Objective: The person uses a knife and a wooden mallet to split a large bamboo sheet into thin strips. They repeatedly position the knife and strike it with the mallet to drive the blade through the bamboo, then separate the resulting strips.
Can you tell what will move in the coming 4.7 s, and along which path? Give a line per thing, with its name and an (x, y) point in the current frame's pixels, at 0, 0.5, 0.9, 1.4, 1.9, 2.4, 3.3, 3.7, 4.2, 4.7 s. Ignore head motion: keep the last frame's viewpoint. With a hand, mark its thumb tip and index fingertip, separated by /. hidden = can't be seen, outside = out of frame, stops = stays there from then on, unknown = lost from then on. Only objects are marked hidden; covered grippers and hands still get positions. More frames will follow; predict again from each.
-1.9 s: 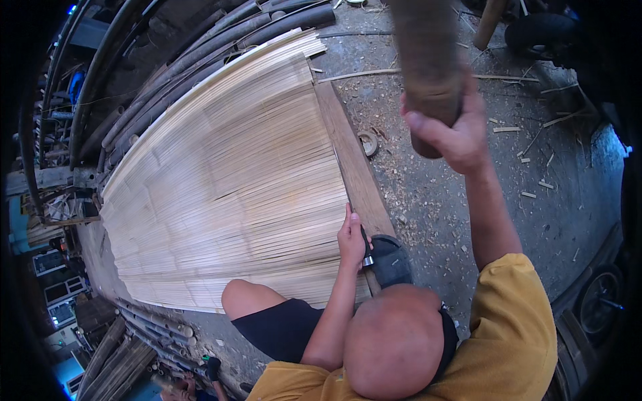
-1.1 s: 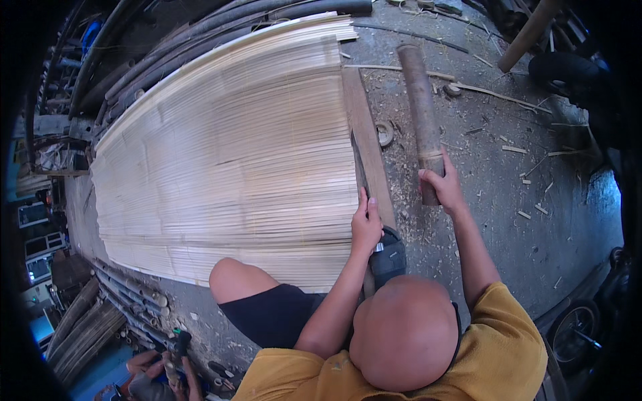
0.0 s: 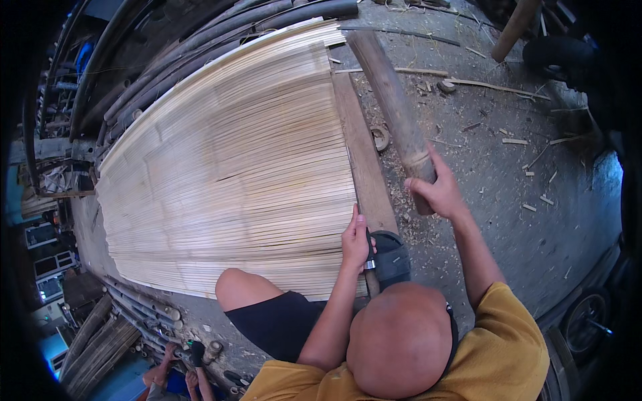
thick brown bamboo mallet: (394, 115) (349, 148) (440, 90) (371, 122) (365, 173) (410, 130) (396, 132) stops
long knife with black handle: (357, 204) (358, 206) (356, 212) (363, 211) (359, 225) (311, 232) (208, 241) (244, 216) (284, 193) (317, 176)
large pale split bamboo sheet: (241, 180) (241, 180) (241, 180) (241, 180) (241, 180) (241, 180) (210, 188) (218, 182) (223, 172) (233, 182)
left hand: (361, 216)/(355, 206) (359, 223)/(353, 213) (361, 223)/(354, 213) (365, 223)/(358, 213) (366, 230)/(359, 218) (335, 239)/(332, 225) (257, 252)/(249, 230) (272, 238)/(264, 219) (296, 222)/(287, 205) (318, 203)/(307, 189)
right hand: (409, 181)/(426, 139) (386, 204)/(385, 161) (422, 155)/(442, 91) (402, 190)/(407, 139) (397, 227)/(399, 190) (425, 176)/(439, 143) (322, 105)/(331, 109) (341, 160)/(342, 160) (347, 200)/(358, 199) (382, 174)/(380, 165)

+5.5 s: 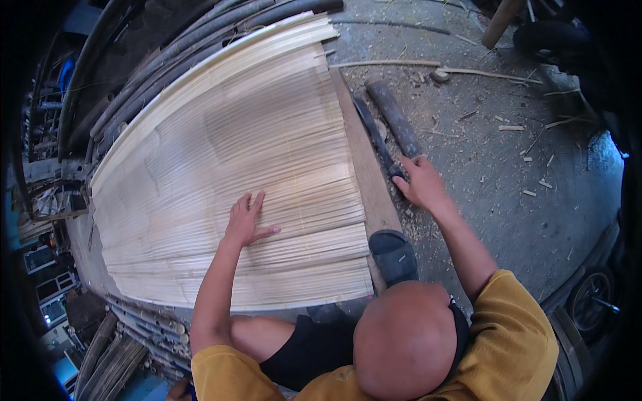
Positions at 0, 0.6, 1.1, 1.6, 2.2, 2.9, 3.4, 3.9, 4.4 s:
thick brown bamboo mallet: (400, 128) (400, 128) (400, 128) (400, 128) (400, 128) (400, 128) (399, 122) (398, 84) (339, 49)
long knife with black handle: (380, 145) (373, 114) (373, 114) (373, 114) (384, 145) (337, 91) (326, 90) (334, 92) (337, 86)
large pale split bamboo sheet: (229, 190) (215, 182) (212, 150) (225, 169) (218, 177) stops
left hand: (279, 228)/(264, 191) (266, 271)/(248, 270) (265, 241)/(250, 235) (274, 243)/(260, 226) (324, 180)/(313, 165) (356, 137)/(341, 124) (343, 124)/(333, 116) (352, 135)/(338, 123) (349, 132)/(335, 122)
right hand: (398, 179)/(402, 157) (328, 83)/(337, 86) (312, 53)/(319, 48) (286, 116)/(287, 93) (392, 173)/(401, 158) (385, 140)/(385, 134) (413, 170)/(428, 149) (410, 138)/(425, 109) (373, 105)/(372, 64)

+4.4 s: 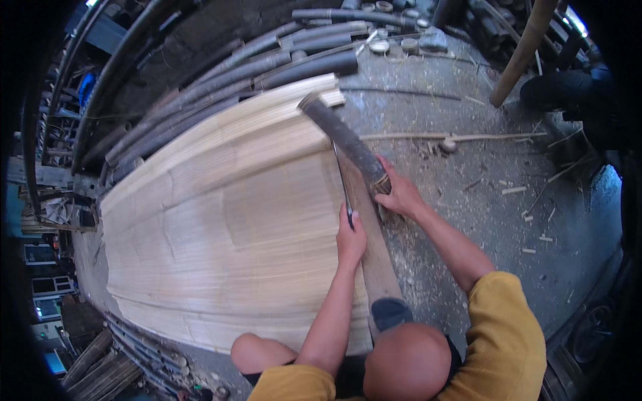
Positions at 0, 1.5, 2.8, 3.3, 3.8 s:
thick brown bamboo mallet: (347, 143) (375, 140) (374, 153) (395, 95) (350, 161)
long knife with black handle: (344, 188) (349, 212) (355, 227) (351, 231) (357, 228)
left hand: (354, 210)/(341, 198) (358, 229)/(344, 216) (369, 245)/(353, 232) (363, 252)/(348, 237) (363, 250)/(350, 236)
right hand: (377, 185)/(378, 143) (388, 203)/(397, 153) (391, 226)/(406, 181) (428, 161)/(436, 125) (396, 204)/(398, 170)

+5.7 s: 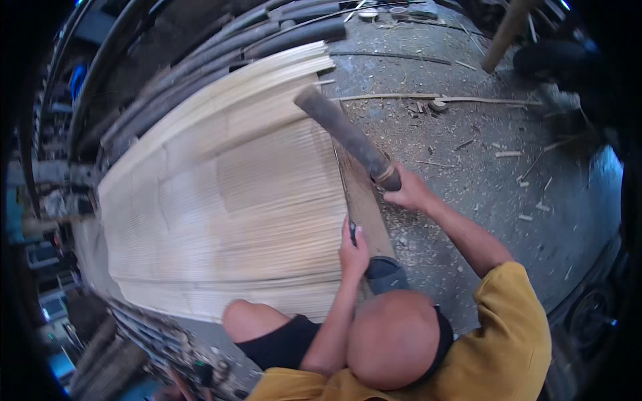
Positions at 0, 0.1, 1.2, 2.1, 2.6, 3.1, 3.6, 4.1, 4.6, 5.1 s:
thick brown bamboo mallet: (349, 137) (335, 127) (323, 125) (521, 138) (330, 108) (562, 115) (557, 118) (339, 124) (358, 186) (396, 144)
long knife with black handle: (345, 198) (339, 195) (341, 203) (349, 215) (351, 211) (347, 223) (350, 226) (350, 225) (356, 234) (344, 230)
left hand: (362, 225)/(347, 211) (356, 221)/(342, 208) (355, 236)/(343, 224) (361, 247)/(348, 233) (365, 243)/(350, 229) (360, 250)/(348, 238) (362, 254)/(349, 240) (363, 254)/(349, 239) (367, 258)/(353, 245) (354, 267)/(342, 250)
right hand: (381, 174)/(382, 152) (373, 180)/(374, 158) (374, 180)/(376, 144) (415, 172)/(423, 130) (380, 183)/(379, 142) (563, 103)/(524, 27) (563, 90)/(531, 30) (385, 196)/(388, 163) (393, 214)/(398, 187) (414, 203)/(422, 176)

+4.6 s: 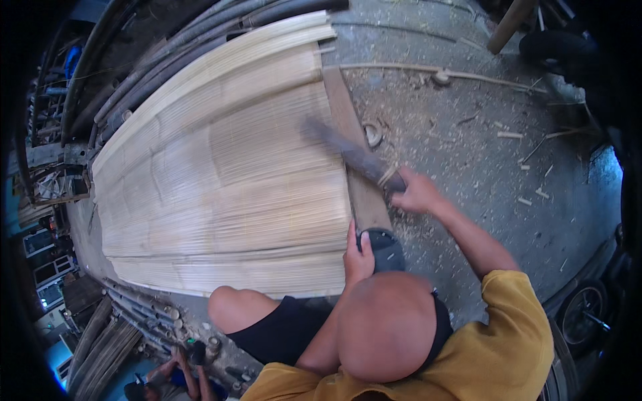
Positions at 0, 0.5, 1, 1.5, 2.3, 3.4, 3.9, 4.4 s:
thick brown bamboo mallet: (356, 156) (396, 116) (400, 134) stops
long knife with black handle: (352, 209) (340, 203) (335, 131) (386, 137) stops
left hand: (364, 233)/(349, 219) (350, 241)/(337, 223) (350, 170)/(334, 151) (282, 198)/(261, 168) (242, 209)/(209, 181) (250, 190)/(239, 179) (258, 190)/(241, 170) (307, 160)/(294, 139)
right hand: (392, 186)/(397, 159) (413, 177)/(421, 151) (356, 167)/(345, 166) (392, 169)/(405, 152) (307, 148)/(312, 140) (272, 106)/(270, 89) (290, 111)/(294, 90) (391, 183)/(401, 157)

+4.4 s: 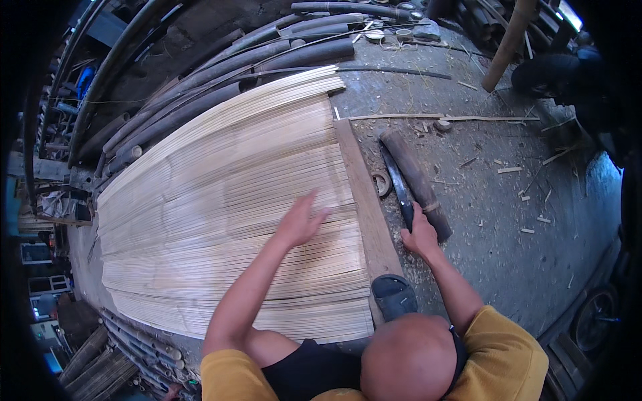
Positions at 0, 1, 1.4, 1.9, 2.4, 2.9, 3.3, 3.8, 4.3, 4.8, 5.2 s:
thick brown bamboo mallet: (417, 183) (415, 180) (414, 180) (394, 60) (360, 117) (432, 64) (340, 86) (426, 182) (428, 186) stops
long knife with black handle: (400, 188) (350, 181) (348, 183) (342, 182) (346, 177) (347, 192) (352, 185) (363, 193) (408, 199) (427, 141) (397, 83)
left hand: (328, 210)/(315, 189) (356, 190)/(351, 180) (353, 193)/(348, 184) (352, 193)/(342, 182) (354, 189)/(346, 180) (356, 203)/(347, 192) (360, 194)/(356, 187) (373, 222)/(364, 211) (411, 248)/(400, 215) (354, 197)/(343, 183) (305, 158)/(282, 167)
right hand: (406, 231)/(415, 206) (431, 198)/(439, 184) (424, 210)/(440, 186) (404, 130)/(428, 69) (381, 169)/(385, 120) (401, 127)/(429, 72) (375, 149)/(376, 92) (437, 214)/(445, 186) (412, 262)/(435, 231) (433, 178)/(447, 162) (405, 109)/(412, 93)

